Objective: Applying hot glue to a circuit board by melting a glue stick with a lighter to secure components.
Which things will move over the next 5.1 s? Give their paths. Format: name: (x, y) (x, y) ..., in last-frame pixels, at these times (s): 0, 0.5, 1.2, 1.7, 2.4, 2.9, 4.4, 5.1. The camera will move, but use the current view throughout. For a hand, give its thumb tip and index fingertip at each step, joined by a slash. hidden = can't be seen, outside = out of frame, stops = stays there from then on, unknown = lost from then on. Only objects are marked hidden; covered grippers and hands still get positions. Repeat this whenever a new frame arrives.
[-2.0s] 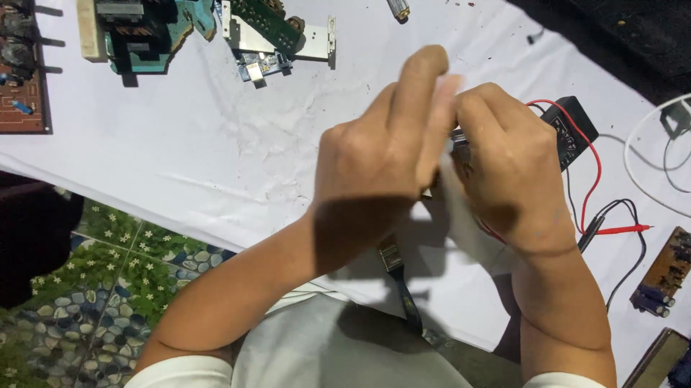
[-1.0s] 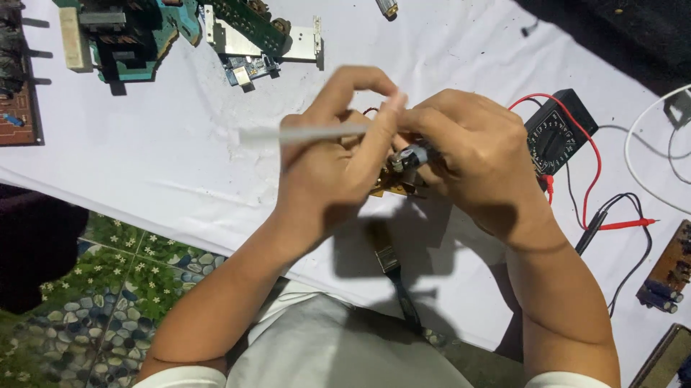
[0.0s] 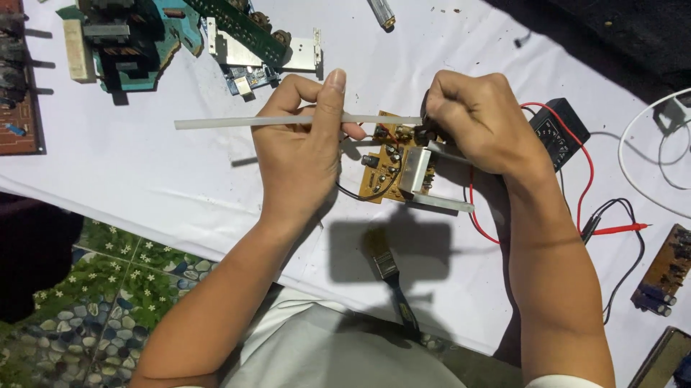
translucent white glue stick: (299, 121) (296, 108) (299, 93) (300, 93) (298, 94) (303, 99) (379, 120) (521, 71)
dark lighter with metal top: (426, 121) (425, 121) (421, 119) (418, 119) (417, 123) (436, 102) (432, 130) (468, 132)
left hand: (340, 80)/(338, 109) (326, 72)/(323, 109) (342, 67)/(332, 105) (339, 65)/(330, 101) (340, 65)/(331, 103) (338, 66)/(330, 104) (424, 90)/(395, 86) (190, 170)/(232, 183)
right hand: (434, 102)/(440, 122) (440, 103)/(438, 124) (443, 102)/(437, 120) (431, 103)/(431, 120) (430, 107)/(432, 120) (452, 74)/(457, 108) (418, 118)/(429, 129) (432, 110)/(440, 103)

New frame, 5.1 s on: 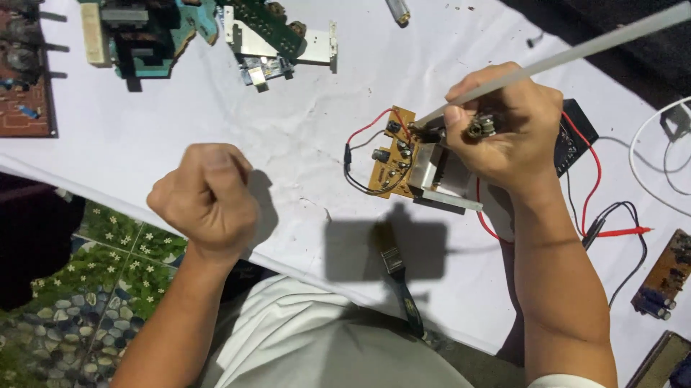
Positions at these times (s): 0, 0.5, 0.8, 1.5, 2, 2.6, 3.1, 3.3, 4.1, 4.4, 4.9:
translucent white glue stick: (540, 66) (540, 80) (539, 81) (530, 63) (528, 55) (520, 79) (498, 60) (510, 59) (513, 51) (509, 55) (503, 56)
dark lighter with metal top: (483, 126) (483, 130) (475, 133) (466, 129) (455, 123) (450, 127) (458, 111) (460, 106) stops
left hand: (207, 154)/(246, 170) (188, 129)/(239, 156) (183, 125)/(236, 155) (182, 119)/(237, 150) (183, 119)/(238, 150) (186, 113)/(239, 150) (191, 111)/(242, 148) (191, 109)/(243, 149) (385, 194)/(384, 151) (392, 195)/(394, 146) (393, 194)/(393, 147)
right hand: (448, 103)/(456, 96) (449, 105)/(459, 98) (443, 105)/(453, 99) (443, 102)/(448, 101) (428, 111)/(472, 120) (428, 104)/(448, 103) (427, 104)/(440, 98) (433, 105)/(435, 106) (430, 104)/(432, 105) (433, 106)/(436, 111) (433, 106)/(440, 109)

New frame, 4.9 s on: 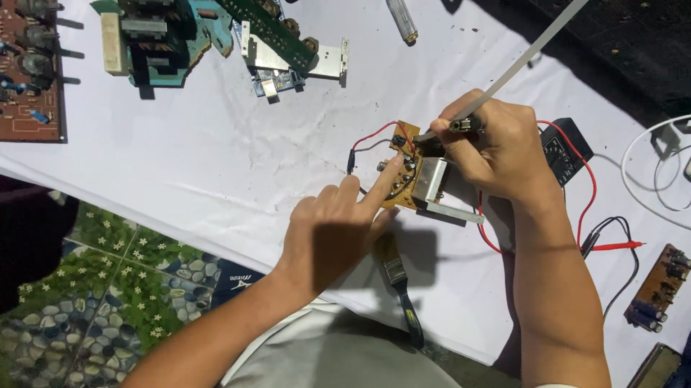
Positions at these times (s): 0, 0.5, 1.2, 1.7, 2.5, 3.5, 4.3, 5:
translucent white glue stick: (505, 78) (497, 77) (499, 76) (510, 75) (547, 61) (517, 94) (353, 132) (338, 128)
dark lighter with metal top: (466, 125) (464, 126) (463, 125) (467, 119) (491, 99) (466, 147) (446, 166) (482, 138)
left hand: (396, 205)/(397, 160) (393, 206)/(394, 162) (392, 207)/(395, 161) (393, 207)/(393, 160) (393, 209)/(393, 161) (436, 170)/(399, 110) (425, 97)/(403, 144) (404, 87)/(371, 134)
right hand: (437, 123)/(444, 125) (437, 124)/(445, 127) (434, 122)/(449, 128) (438, 114)/(454, 129) (463, 89)/(485, 120) (453, 129)/(471, 127) (433, 149)/(440, 134) (459, 168)/(471, 158)

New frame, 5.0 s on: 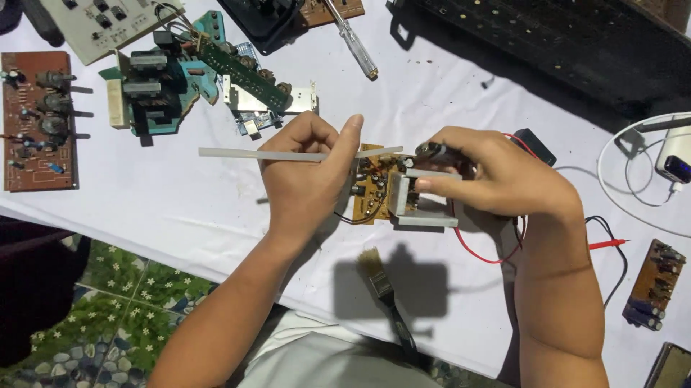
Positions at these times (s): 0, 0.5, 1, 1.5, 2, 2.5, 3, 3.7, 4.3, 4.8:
translucent white glue stick: (302, 156) (305, 153) (299, 138) (299, 137) (301, 137) (301, 136) (297, 135) (294, 137) (333, 154) (489, 106)
dark lighter with metal top: (437, 154) (418, 155) (415, 147) (413, 145) (410, 147) (409, 147) (409, 147) (404, 142) (417, 150) (451, 149)
left hand: (354, 118)/(331, 159) (357, 118)/(346, 149) (352, 109)/(341, 138) (351, 111)/(341, 139) (350, 111)/(343, 138) (350, 112)/(344, 137) (346, 112)/(341, 136) (344, 109)/(336, 137) (316, 120)/(325, 110) (209, 260)/(257, 229)
right hand: (420, 182)/(432, 173) (417, 133)/(430, 166) (421, 124)/(436, 160) (424, 127)/(436, 160) (419, 129)/(434, 159) (415, 129)/(435, 159) (423, 132)/(430, 162) (417, 116)/(410, 141) (388, 142)/(382, 134) (419, 133)/(428, 137)

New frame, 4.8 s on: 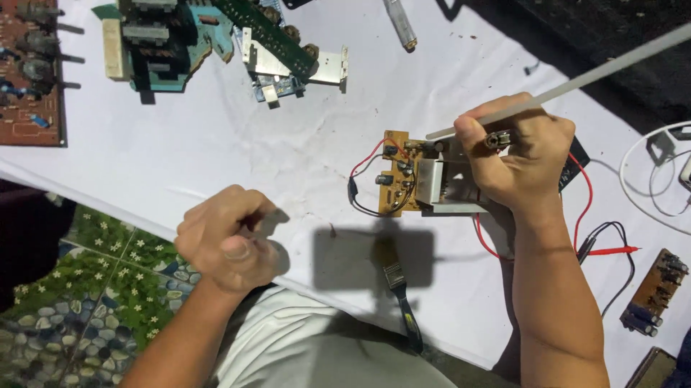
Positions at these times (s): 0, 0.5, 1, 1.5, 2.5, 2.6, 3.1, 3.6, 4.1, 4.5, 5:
translucent white glue stick: (553, 94) (538, 104) (539, 115) (533, 100) (538, 101) (533, 106) (530, 123) (531, 107) (538, 114) (532, 129) (544, 102)
dark lighter with metal top: (498, 139) (477, 151) (470, 151) (465, 145) (470, 147) (468, 149) (462, 152) (456, 143) (463, 150) (458, 156) (468, 140)
left hand: (227, 249)/(274, 210) (204, 179)/(268, 203) (194, 174)/(263, 198) (194, 171)/(262, 193) (196, 168)/(261, 187) (196, 169)/(262, 188) (196, 167)/(261, 187) (194, 166)/(260, 186) (209, 175)/(269, 191) (352, 232)/(354, 187) (393, 224)/(396, 181)
right hand: (464, 117)/(472, 123) (437, 127)/(447, 130) (433, 128)/(450, 140) (425, 127)/(442, 132) (434, 131)/(441, 142) (435, 131)/(437, 141) (440, 143)/(433, 139) (430, 135)/(451, 142) (439, 146)/(439, 147) (441, 149)/(434, 145) (454, 139)/(441, 136)

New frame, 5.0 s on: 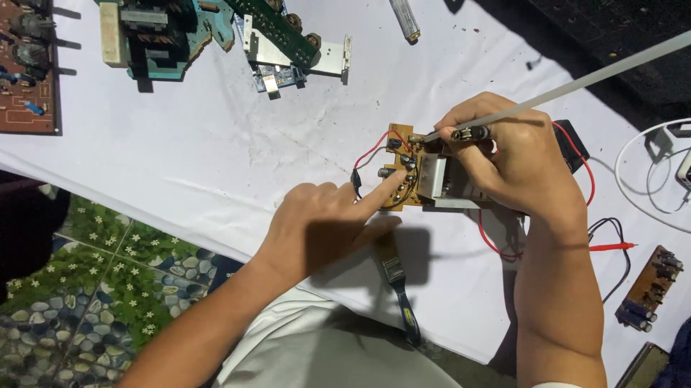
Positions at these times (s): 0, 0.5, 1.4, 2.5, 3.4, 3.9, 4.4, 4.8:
translucent white glue stick: (548, 96) (542, 79) (534, 107) (532, 99) (558, 97) (596, 73) (564, 70) (500, 62)
dark lighter with metal top: (471, 134) (481, 117) (474, 133) (473, 134) (532, 117) (564, 109) (557, 119) (520, 142)
left hand: (394, 218)/(398, 175) (386, 212)/(399, 173) (385, 209)/(397, 177) (382, 208)/(398, 176) (386, 213)/(396, 175) (377, 202)/(398, 190) (359, 202)/(392, 201) (368, 209)/(386, 208)
right hand: (457, 132)/(444, 129) (458, 125)/(450, 129) (465, 138)/(444, 129) (448, 139)/(438, 140) (484, 115)/(482, 120) (534, 121)/(531, 120) (518, 128)/(567, 149) (470, 174)/(478, 125)

